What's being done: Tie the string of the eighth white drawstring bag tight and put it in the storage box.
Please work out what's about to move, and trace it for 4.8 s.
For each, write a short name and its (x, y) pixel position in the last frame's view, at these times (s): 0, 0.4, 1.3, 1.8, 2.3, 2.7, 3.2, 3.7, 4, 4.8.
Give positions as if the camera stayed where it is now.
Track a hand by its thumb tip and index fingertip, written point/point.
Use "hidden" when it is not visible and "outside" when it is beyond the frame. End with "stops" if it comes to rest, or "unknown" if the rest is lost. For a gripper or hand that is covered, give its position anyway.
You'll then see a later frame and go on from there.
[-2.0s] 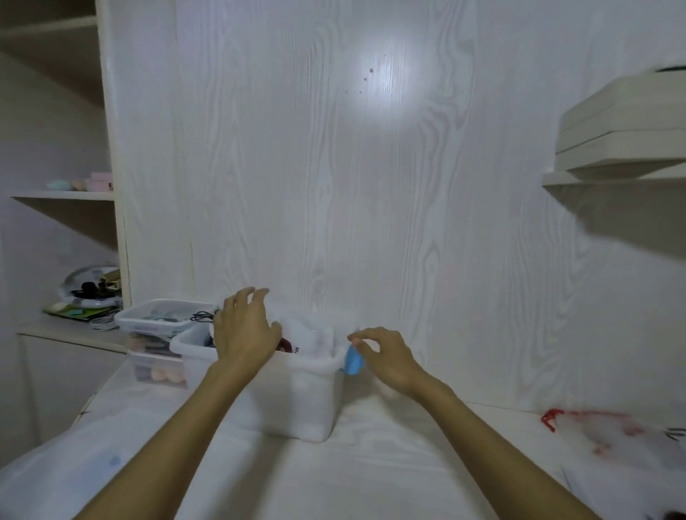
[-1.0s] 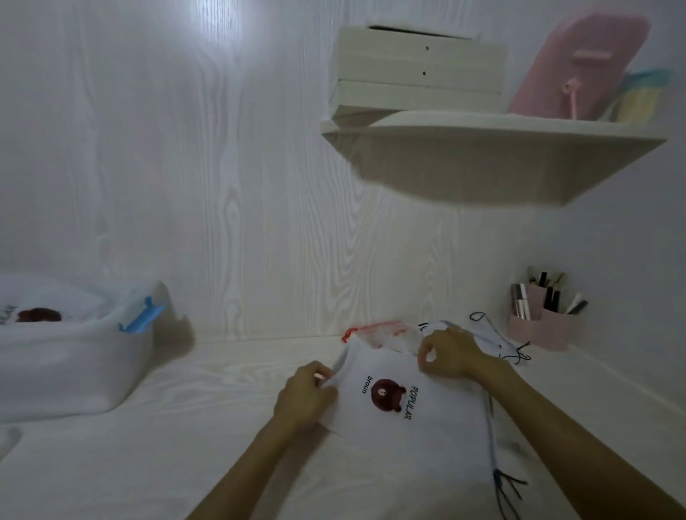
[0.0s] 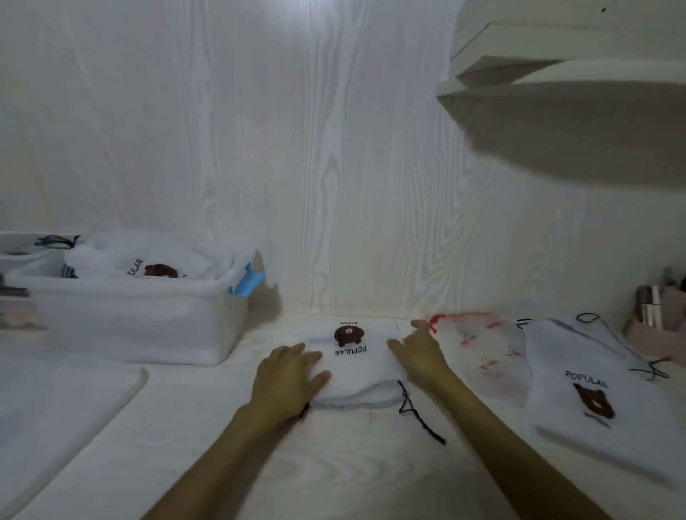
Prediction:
white drawstring bag with bear print: (354, 362) (348, 368) (347, 356) (352, 371) (350, 366) (346, 362) (352, 362) (343, 321) (339, 305) (345, 352)
left hand: (331, 368)/(318, 346) (298, 412)/(289, 402) (255, 364)/(251, 353) (228, 327)/(234, 362) (192, 364)/(188, 371) (234, 374)/(227, 367) (325, 345)/(342, 386) (304, 277)/(302, 312) (291, 264)/(306, 282) (333, 309)/(337, 319)
right hand: (388, 337)/(409, 323) (393, 412)/(401, 409) (480, 347)/(469, 353) (504, 342)/(478, 336) (515, 345)/(521, 363) (453, 361)/(454, 381) (372, 389)/(385, 398) (358, 305)/(370, 314) (356, 287)/(367, 295) (337, 320)/(339, 324)

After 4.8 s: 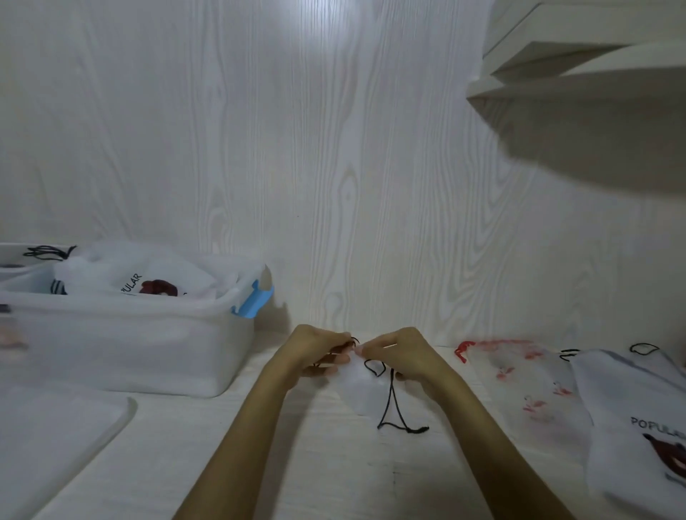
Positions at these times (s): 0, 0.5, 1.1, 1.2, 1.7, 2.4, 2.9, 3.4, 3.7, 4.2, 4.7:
white drawstring bag with bear print: (364, 386) (358, 364) (364, 364) (374, 378) (408, 388) (390, 371) (378, 367) (372, 370) (387, 371) (373, 376) (377, 384)
left hand: (350, 333)/(353, 344) (331, 304)/(341, 313) (370, 318)/(377, 332) (385, 340)/(385, 360) (415, 351)/(433, 371) (374, 321)/(387, 340) (359, 320)/(369, 321) (366, 341)/(379, 321) (358, 320)/(362, 305) (365, 307)/(370, 294) (374, 308)/(376, 302)
right hand: (354, 346)/(356, 350) (361, 327)/(363, 335) (389, 316)/(414, 343) (394, 297)/(413, 325) (336, 281)/(327, 310) (397, 310)/(400, 321) (425, 344)/(425, 354) (375, 345)/(357, 330) (365, 337)/(369, 335) (364, 315)/(355, 319) (396, 292)/(395, 289)

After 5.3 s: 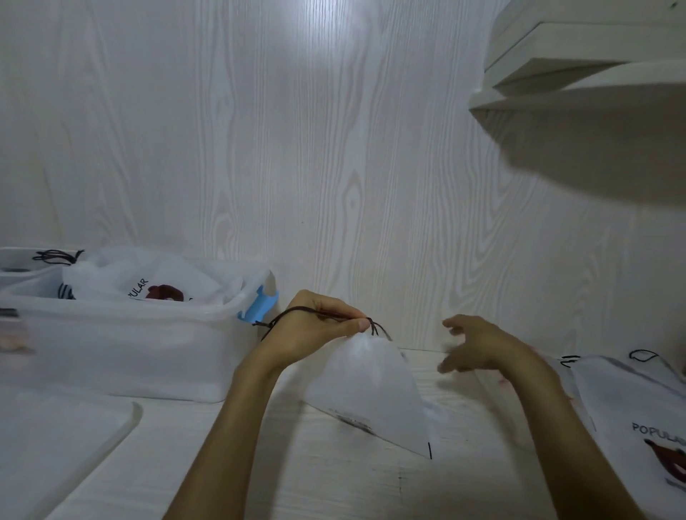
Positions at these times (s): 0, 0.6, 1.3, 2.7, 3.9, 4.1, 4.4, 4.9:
white drawstring bag with bear print: (370, 390) (376, 374) (394, 375) (364, 380) (384, 379) (386, 380) (387, 390) (385, 391)
left hand: (368, 322)/(372, 316) (355, 291)/(364, 304) (375, 312)/(380, 328) (338, 283)/(354, 300) (371, 323)/(385, 326) (376, 318)/(378, 338) (377, 339)/(375, 364) (377, 337)/(384, 353)
right hand: (436, 365)/(439, 324) (386, 310)/(382, 315) (389, 312)/(389, 312) (371, 331)/(356, 343) (362, 310)/(362, 309) (370, 288)/(371, 303) (380, 339)/(357, 317) (377, 314)/(379, 323)

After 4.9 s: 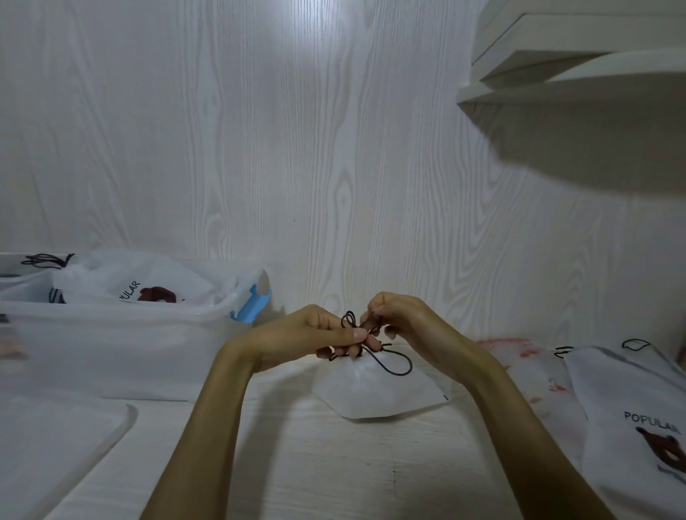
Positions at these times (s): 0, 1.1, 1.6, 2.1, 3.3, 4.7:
white drawstring bag with bear print: (377, 387) (369, 375) (377, 379) (382, 364) (370, 357) (364, 318)
left hand: (367, 333)/(376, 349) (358, 317)/(365, 310) (357, 340)/(372, 328) (358, 301)/(361, 280) (338, 299)/(337, 290) (352, 278)/(338, 270)
right hand: (368, 310)/(369, 319) (352, 317)/(365, 333) (364, 337)/(350, 335) (364, 308)/(362, 311) (389, 300)/(387, 301) (398, 313)/(386, 299)

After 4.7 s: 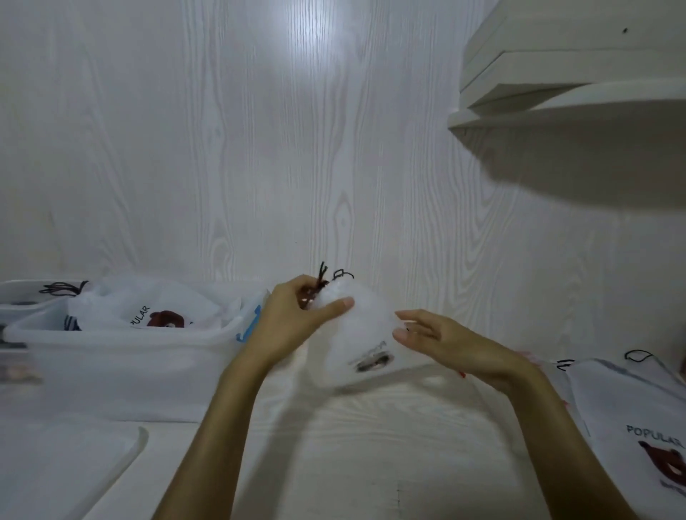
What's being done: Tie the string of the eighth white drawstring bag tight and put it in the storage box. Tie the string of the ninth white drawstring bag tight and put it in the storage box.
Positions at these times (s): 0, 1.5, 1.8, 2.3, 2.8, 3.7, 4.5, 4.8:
white drawstring bag with bear print: (362, 337) (149, 302) (158, 306) (147, 313) (127, 313) stops
white drawstring bag with bear print: (646, 452) (646, 452) (646, 452) (646, 452) (646, 452) (650, 484) (402, 422) (411, 427)
left hand: (349, 299)/(335, 291) (77, 306)/(77, 271) (123, 312)/(124, 293) (110, 312)/(106, 295) (375, 375)/(380, 368) (568, 447)/(562, 462) (367, 437)/(347, 415) (330, 399)/(328, 404)
right hand: (393, 333)/(383, 317) (245, 293)/(231, 288) (232, 276)/(218, 272) (203, 300)/(208, 303) (482, 411)/(464, 411) (596, 444)/(530, 393) (461, 408)/(463, 402) (474, 463)/(493, 487)

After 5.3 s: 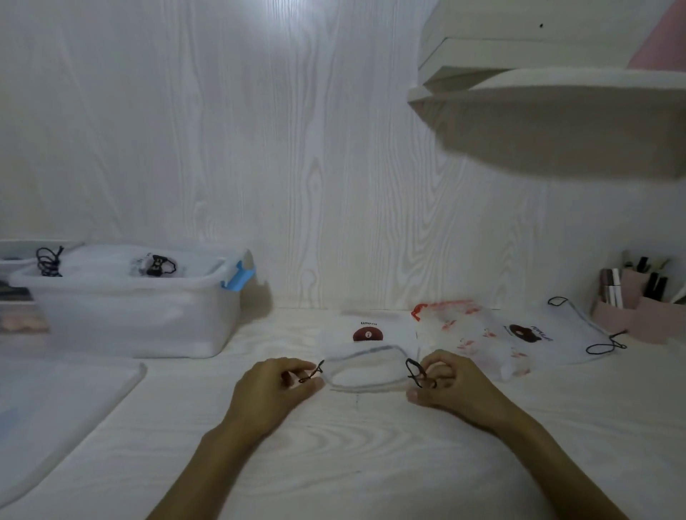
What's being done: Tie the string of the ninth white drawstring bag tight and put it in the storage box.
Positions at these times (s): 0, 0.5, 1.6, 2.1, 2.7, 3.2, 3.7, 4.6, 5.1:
white drawstring bag with bear print: (368, 350) (361, 345) (354, 348) (346, 346) (337, 349) (338, 358) (342, 361) (343, 356) (322, 318)
left hand: (326, 378)/(319, 369) (294, 352)/(304, 359) (265, 336)/(259, 352) (246, 338)/(242, 354) (218, 337)/(226, 352) (212, 333)/(210, 360) (234, 351)/(217, 391) (323, 371)/(328, 396) (288, 310)/(299, 317)
right hand: (405, 396)/(415, 379) (431, 368)/(424, 370) (441, 352)/(435, 343) (452, 339)/(439, 349) (480, 338)/(493, 357) (502, 338)/(518, 362) (492, 340)/(516, 363) (375, 384)/(382, 395) (323, 330)/(319, 307)

